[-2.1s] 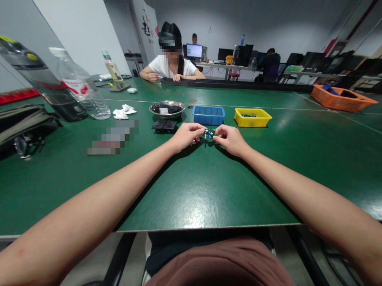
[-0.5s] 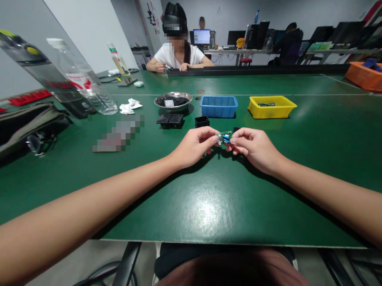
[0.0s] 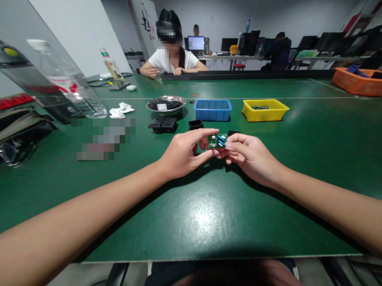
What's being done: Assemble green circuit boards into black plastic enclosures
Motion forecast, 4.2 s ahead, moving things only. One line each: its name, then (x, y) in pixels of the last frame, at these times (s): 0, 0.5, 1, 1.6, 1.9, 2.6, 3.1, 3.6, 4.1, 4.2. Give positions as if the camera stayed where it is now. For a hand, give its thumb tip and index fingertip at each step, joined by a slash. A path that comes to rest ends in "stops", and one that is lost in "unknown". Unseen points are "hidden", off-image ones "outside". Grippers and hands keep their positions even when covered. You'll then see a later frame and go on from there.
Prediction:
green circuit board with blue capacitors: (218, 141) (221, 147) (218, 145) (218, 147) (218, 148) (218, 148) (217, 148) (217, 148) (221, 151) (222, 153)
left hand: (215, 151)/(218, 133) (219, 158)/(221, 141) (218, 154)/(214, 139) (218, 156)/(209, 148) (218, 157)/(210, 149) (217, 157)/(210, 148) (219, 159)/(210, 148) (217, 156)/(211, 148) (221, 161)/(223, 141) (222, 164)/(226, 144)
right hand: (222, 146)/(226, 147) (225, 152)/(231, 152) (224, 149)/(227, 153) (223, 153)/(226, 155) (225, 153)/(226, 155) (224, 153)/(227, 157) (224, 154)/(228, 158) (224, 155)/(228, 158) (222, 155)/(224, 159) (220, 157)/(222, 163)

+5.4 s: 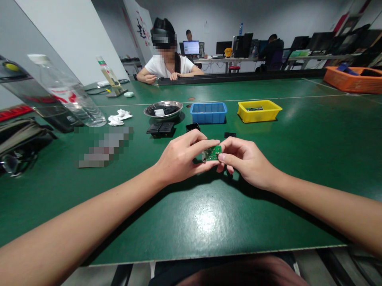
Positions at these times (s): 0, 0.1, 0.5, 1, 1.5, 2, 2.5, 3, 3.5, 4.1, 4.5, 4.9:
green circuit board with blue capacitors: (213, 153) (214, 150) (216, 148) (216, 146) (216, 144) (216, 148) (216, 149) (215, 151) stops
left hand: (217, 161)/(218, 143) (215, 159)/(216, 142) (215, 158)/(214, 141) (213, 155)/(212, 141) (213, 153)/(210, 141) (214, 156)/(211, 144) (214, 157)/(211, 146) (215, 160)/(213, 147) stops
right hand: (215, 157)/(220, 157) (218, 153)/(222, 153) (219, 149)/(225, 151) (220, 148)/(225, 142) (218, 156)/(217, 139) (218, 158)/(217, 143) (218, 161)/(217, 145) (217, 163)/(214, 145) (217, 162)/(215, 147) stops

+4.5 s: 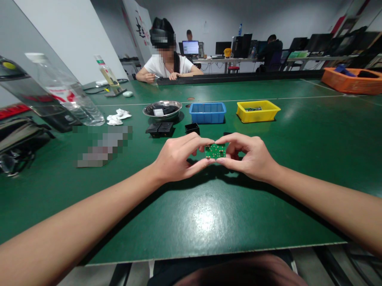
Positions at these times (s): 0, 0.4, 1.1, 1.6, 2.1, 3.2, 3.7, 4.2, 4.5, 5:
left hand: (212, 160)/(213, 145) (214, 162)/(213, 147) (214, 161)/(214, 149) (216, 160)/(212, 155) stops

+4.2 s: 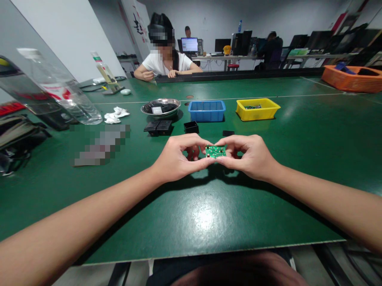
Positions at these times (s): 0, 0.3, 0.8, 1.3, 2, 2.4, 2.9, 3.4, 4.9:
green circuit board with blue capacitors: (215, 152) (216, 152) (215, 153) (215, 151) (216, 152) (218, 153) (212, 145) (214, 148) (214, 152)
left hand: (214, 160)/(214, 151) (214, 161)/(214, 151) (213, 162)/(213, 153) (214, 155)/(209, 157) (210, 156)/(217, 142) (212, 160)/(217, 148) (210, 152)/(209, 144) (211, 156)/(212, 146) (213, 161)/(213, 151)
right hand: (215, 161)/(214, 150) (215, 161)/(214, 151) (215, 162)/(215, 151) (214, 156)/(215, 157) (215, 143)/(225, 162) (216, 141)/(222, 165) (214, 159)/(211, 140) (214, 161)/(213, 146) (216, 163)/(214, 151)

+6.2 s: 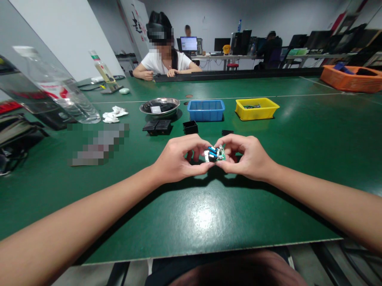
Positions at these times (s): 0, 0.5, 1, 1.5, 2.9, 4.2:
right hand: (216, 167)/(216, 153) (216, 166)/(215, 153) (216, 161)/(215, 148) (215, 160)/(214, 146) stops

